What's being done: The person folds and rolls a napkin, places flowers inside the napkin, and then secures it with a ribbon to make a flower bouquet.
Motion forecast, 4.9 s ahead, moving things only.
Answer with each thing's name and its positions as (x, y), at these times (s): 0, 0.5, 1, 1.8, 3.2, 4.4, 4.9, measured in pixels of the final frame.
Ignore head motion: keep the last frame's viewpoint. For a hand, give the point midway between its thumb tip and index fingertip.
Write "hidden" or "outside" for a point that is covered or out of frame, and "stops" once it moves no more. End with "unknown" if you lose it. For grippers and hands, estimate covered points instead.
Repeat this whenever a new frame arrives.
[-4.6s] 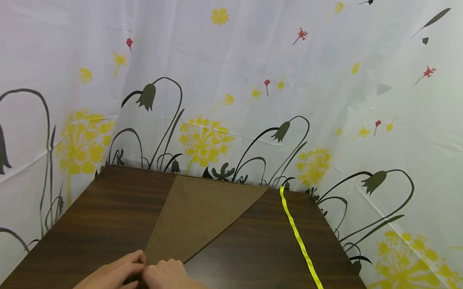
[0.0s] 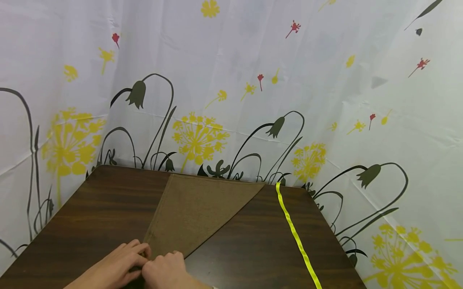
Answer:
left hand: (141, 271) (141, 271) (143, 267) (144, 267) (147, 265) (151, 262) (153, 257)

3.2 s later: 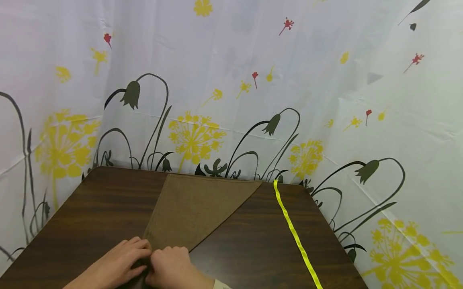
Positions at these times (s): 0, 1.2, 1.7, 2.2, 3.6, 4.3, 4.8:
left hand: (144, 265) (148, 262) (150, 257) (150, 257) (154, 252) (155, 251) (158, 249)
right hand: (150, 272) (153, 265) (156, 265) (155, 263) (161, 257) stops

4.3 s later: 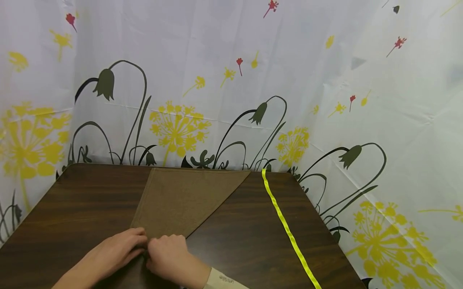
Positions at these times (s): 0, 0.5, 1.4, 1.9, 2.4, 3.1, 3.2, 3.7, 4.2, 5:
left hand: (140, 251) (143, 248) (144, 245) (143, 247) (147, 244) (147, 246) (147, 245) (147, 245) (149, 243) (152, 241)
right hand: (149, 257) (150, 258) (150, 253) (151, 253) (153, 252) (156, 247) stops

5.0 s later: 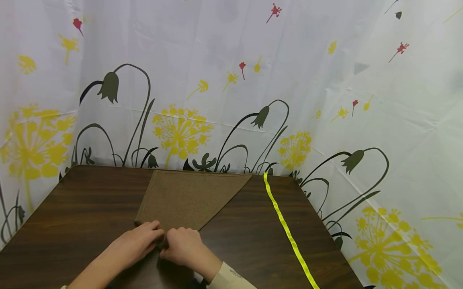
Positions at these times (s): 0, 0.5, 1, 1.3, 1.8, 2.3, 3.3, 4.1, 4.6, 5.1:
left hand: (153, 244) (153, 242) (153, 241) (153, 241) (157, 236) (157, 235) (160, 234) stops
right hand: (158, 252) (159, 250) (160, 245) (161, 246) (163, 246) (164, 243) (164, 238) (165, 235) stops

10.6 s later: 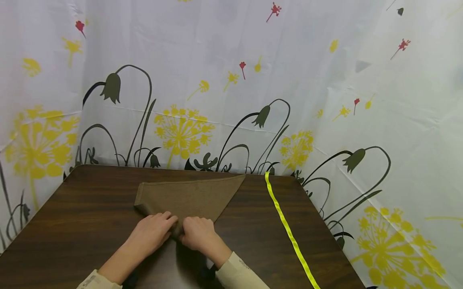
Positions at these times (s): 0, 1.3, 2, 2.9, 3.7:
left hand: (165, 229) (155, 218) (156, 217) (157, 224) (158, 228)

